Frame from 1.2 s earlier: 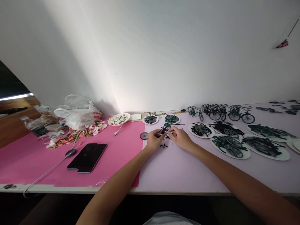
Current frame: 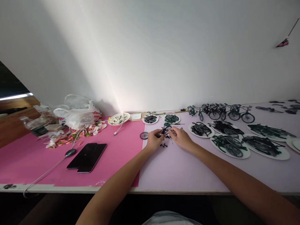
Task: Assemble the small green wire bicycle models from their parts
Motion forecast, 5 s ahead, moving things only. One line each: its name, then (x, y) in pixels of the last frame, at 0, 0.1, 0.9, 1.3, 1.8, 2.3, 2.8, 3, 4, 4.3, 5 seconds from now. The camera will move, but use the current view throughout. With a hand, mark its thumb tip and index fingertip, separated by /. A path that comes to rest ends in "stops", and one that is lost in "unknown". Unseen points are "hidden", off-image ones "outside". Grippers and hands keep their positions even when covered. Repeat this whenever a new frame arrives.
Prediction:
partly assembled dark green model bicycle frame with one wheel: (164, 131) (164, 131) (164, 131) (164, 131) (165, 131) (166, 131) (168, 132) (169, 133) stops
left hand: (166, 134)/(165, 134) (167, 134)/(165, 134) (166, 134)/(165, 134) (166, 134)/(165, 133) (165, 134)/(165, 131) (165, 136)/(168, 127) (162, 137)/(170, 128) stops

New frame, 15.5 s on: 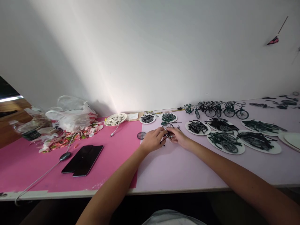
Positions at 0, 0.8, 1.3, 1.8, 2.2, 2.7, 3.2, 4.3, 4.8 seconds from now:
partly assembled dark green model bicycle frame with one wheel: (166, 133) (164, 128) (162, 130) (157, 130) (154, 129) (152, 128) (151, 127) (153, 130) (154, 131)
left hand: (165, 138)/(167, 133) (159, 132)/(159, 125) (161, 129)/(162, 126) (158, 127)/(157, 126) (154, 126)/(152, 124) (152, 125)/(151, 123) (151, 125)/(149, 123) (154, 127)/(152, 126) (154, 128)/(153, 126)

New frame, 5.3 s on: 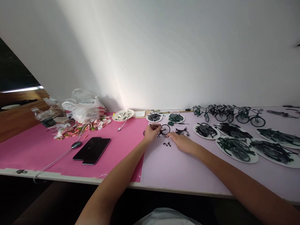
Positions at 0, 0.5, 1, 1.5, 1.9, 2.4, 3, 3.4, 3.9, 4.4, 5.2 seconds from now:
left hand: (162, 127)/(161, 126) (163, 128)/(162, 126) (163, 128)/(162, 127) (164, 128)/(162, 127) (163, 128)/(162, 127) (164, 129)/(162, 127) (164, 130)/(162, 127) (165, 132)/(164, 127) (167, 132)/(166, 128) stops
right hand: (177, 142)/(167, 138) (177, 142)/(167, 138) (172, 139)/(168, 140) (171, 139)/(168, 139) (172, 138)/(171, 140) (172, 138)/(171, 140) (172, 134)/(172, 135) (171, 132)/(173, 130) stops

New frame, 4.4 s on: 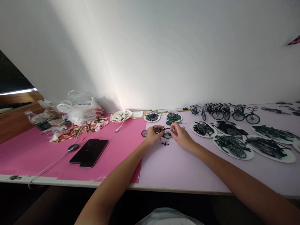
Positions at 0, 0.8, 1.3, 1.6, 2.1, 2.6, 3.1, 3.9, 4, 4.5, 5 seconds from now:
partly assembled dark green model bicycle frame with one wheel: (163, 133) (163, 133) (163, 133) (164, 133) (164, 131) (165, 131) (167, 130) (165, 135) (166, 135) (167, 134) (149, 120)
left hand: (165, 132)/(164, 128) (166, 131)/(165, 129) (166, 130)/(164, 129) (166, 130)/(164, 128) (166, 128)/(163, 127) (166, 127)/(164, 125) (161, 126)/(166, 125) (169, 133)/(169, 131) (169, 133)/(169, 131) (169, 131)/(169, 130) (152, 123)/(151, 120)

